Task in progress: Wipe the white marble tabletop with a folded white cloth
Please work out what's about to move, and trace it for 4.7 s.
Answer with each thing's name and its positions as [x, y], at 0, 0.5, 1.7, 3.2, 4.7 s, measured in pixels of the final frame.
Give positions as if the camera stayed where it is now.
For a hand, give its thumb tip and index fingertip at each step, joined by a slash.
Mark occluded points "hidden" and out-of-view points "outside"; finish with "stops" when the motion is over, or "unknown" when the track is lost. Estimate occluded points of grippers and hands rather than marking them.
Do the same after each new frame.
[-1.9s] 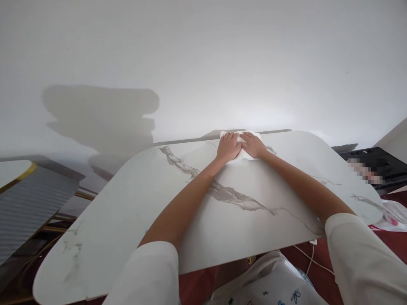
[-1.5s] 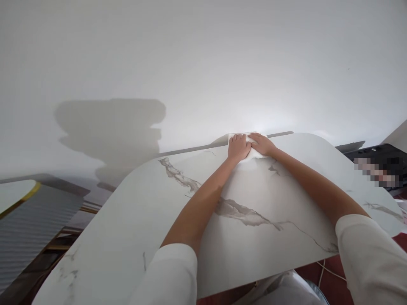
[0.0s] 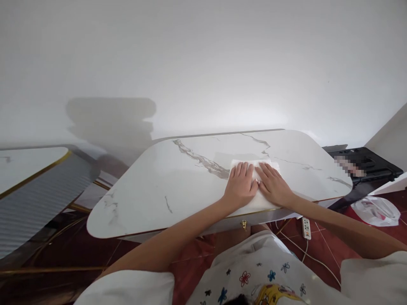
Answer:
folded white cloth: [254, 186] [266, 189] [253, 139] [268, 154] [283, 165]
left hand: [253, 180]/[253, 166] [265, 186]/[266, 169] [253, 137]/[253, 134] [266, 150]/[266, 143] [283, 160]/[280, 151]
right hand: [258, 181]/[254, 168] [270, 188]/[264, 173] [257, 138]/[253, 132] [270, 152]/[266, 144] [288, 161]/[280, 152]

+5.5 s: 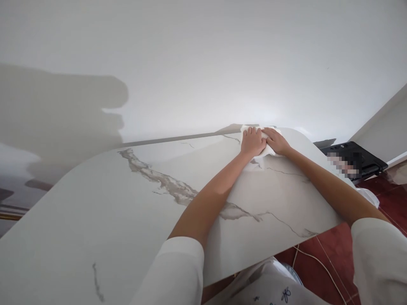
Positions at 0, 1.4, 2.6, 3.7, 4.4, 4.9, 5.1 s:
folded white cloth: [261, 141] [268, 152] [301, 199] [268, 136] [281, 139] [295, 160] [303, 171]
left hand: [262, 138]/[261, 133] [266, 148]/[265, 140] [301, 196]/[293, 175] [269, 131]/[266, 127] [284, 135]/[280, 128] [297, 156]/[292, 145] [305, 168]/[299, 155]
right hand: [266, 138]/[259, 131] [270, 147]/[263, 140] [304, 194]/[292, 176] [272, 131]/[264, 125] [286, 135]/[279, 129] [299, 155]/[292, 145] [307, 167]/[299, 155]

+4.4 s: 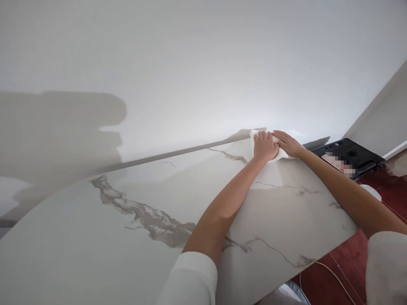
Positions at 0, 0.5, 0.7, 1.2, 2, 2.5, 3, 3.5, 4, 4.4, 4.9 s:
folded white cloth: [272, 146] [288, 167] [297, 180] [313, 205] [302, 156] [272, 141] [226, 152] [148, 179] [68, 213] [11, 272] outside
left hand: [274, 142]/[269, 134] [289, 164]/[283, 152] [298, 178]/[291, 163] [316, 201]/[305, 180] [306, 152]/[300, 144] [274, 138]/[273, 132] [224, 150]/[224, 142] [140, 177]/[148, 163] [56, 212]/[72, 190] outside/[21, 234] outside
right hand: [277, 141]/[269, 134] [292, 162]/[283, 152] [301, 176]/[291, 163] [318, 199]/[306, 181] [306, 151]/[298, 144] [278, 138]/[271, 131] [229, 147]/[225, 140] [146, 175]/[146, 164] [53, 212]/[65, 193] outside/[11, 240] outside

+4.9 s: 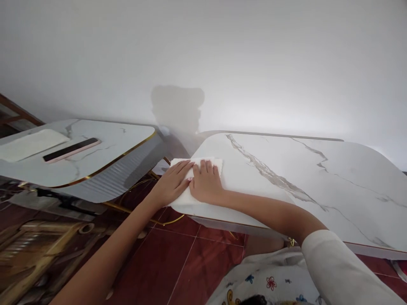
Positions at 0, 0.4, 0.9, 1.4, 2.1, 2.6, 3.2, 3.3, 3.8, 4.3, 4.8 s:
folded white cloth: [193, 182] [201, 196] [220, 169] [225, 146] [238, 140] [241, 148] [232, 171] [230, 177] [231, 201] [248, 172] [249, 148]
left hand: [189, 179]/[196, 164] [198, 192]/[203, 175] [219, 165]/[222, 154] [225, 144]/[227, 136] [236, 139]/[240, 132] [239, 146]/[243, 138] [232, 168]/[235, 156] [229, 175]/[233, 160] [229, 198]/[233, 179] [246, 169]/[248, 157] [247, 146]/[250, 138]
right hand: [190, 179]/[196, 165] [201, 193]/[203, 176] [222, 165]/[224, 154] [227, 143]/[228, 137] [240, 137]/[241, 131] [243, 145]/[245, 138] [234, 169]/[237, 156] [231, 175]/[234, 161] [233, 201]/[234, 181] [251, 171]/[250, 158] [251, 146]/[250, 138]

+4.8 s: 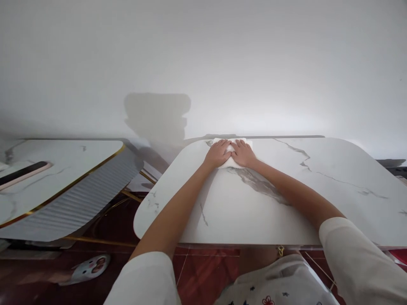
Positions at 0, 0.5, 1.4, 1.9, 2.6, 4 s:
folded white cloth: [231, 153] [237, 145] [244, 160] [237, 193] [254, 199] [258, 144]
left hand: [229, 152]/[232, 143] [235, 143]/[238, 136] [242, 158]/[246, 147] [234, 190]/[237, 173] [252, 195]/[253, 177] [257, 142]/[259, 135]
right hand: [233, 151]/[232, 143] [239, 143]/[237, 136] [247, 158]/[246, 149] [239, 192]/[238, 176] [257, 197]/[254, 180] [260, 142]/[257, 135]

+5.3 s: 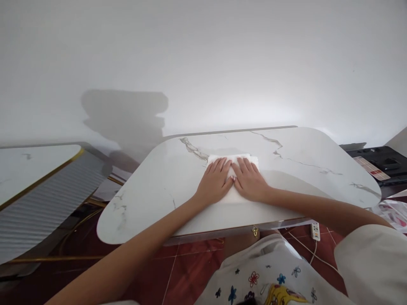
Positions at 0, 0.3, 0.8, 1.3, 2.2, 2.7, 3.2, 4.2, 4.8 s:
folded white cloth: [232, 179] [229, 194] [245, 192] [242, 152] [248, 135] [250, 140] [250, 156] [254, 191] [253, 156]
left hand: [230, 176]/[232, 162] [227, 191]/[229, 174] [243, 188]/[244, 171] [240, 150]/[242, 141] [245, 132]/[248, 128] [248, 138]/[250, 131] [247, 154]/[249, 144] [253, 186]/[253, 170] [251, 152]/[252, 144]
right hand: [234, 177]/[232, 163] [230, 194]/[229, 175] [248, 190]/[244, 173] [243, 151]/[241, 142] [249, 132]/[245, 127] [251, 138]/[249, 131] [251, 155]/[249, 145] [257, 188]/[251, 172] [256, 154]/[251, 144]

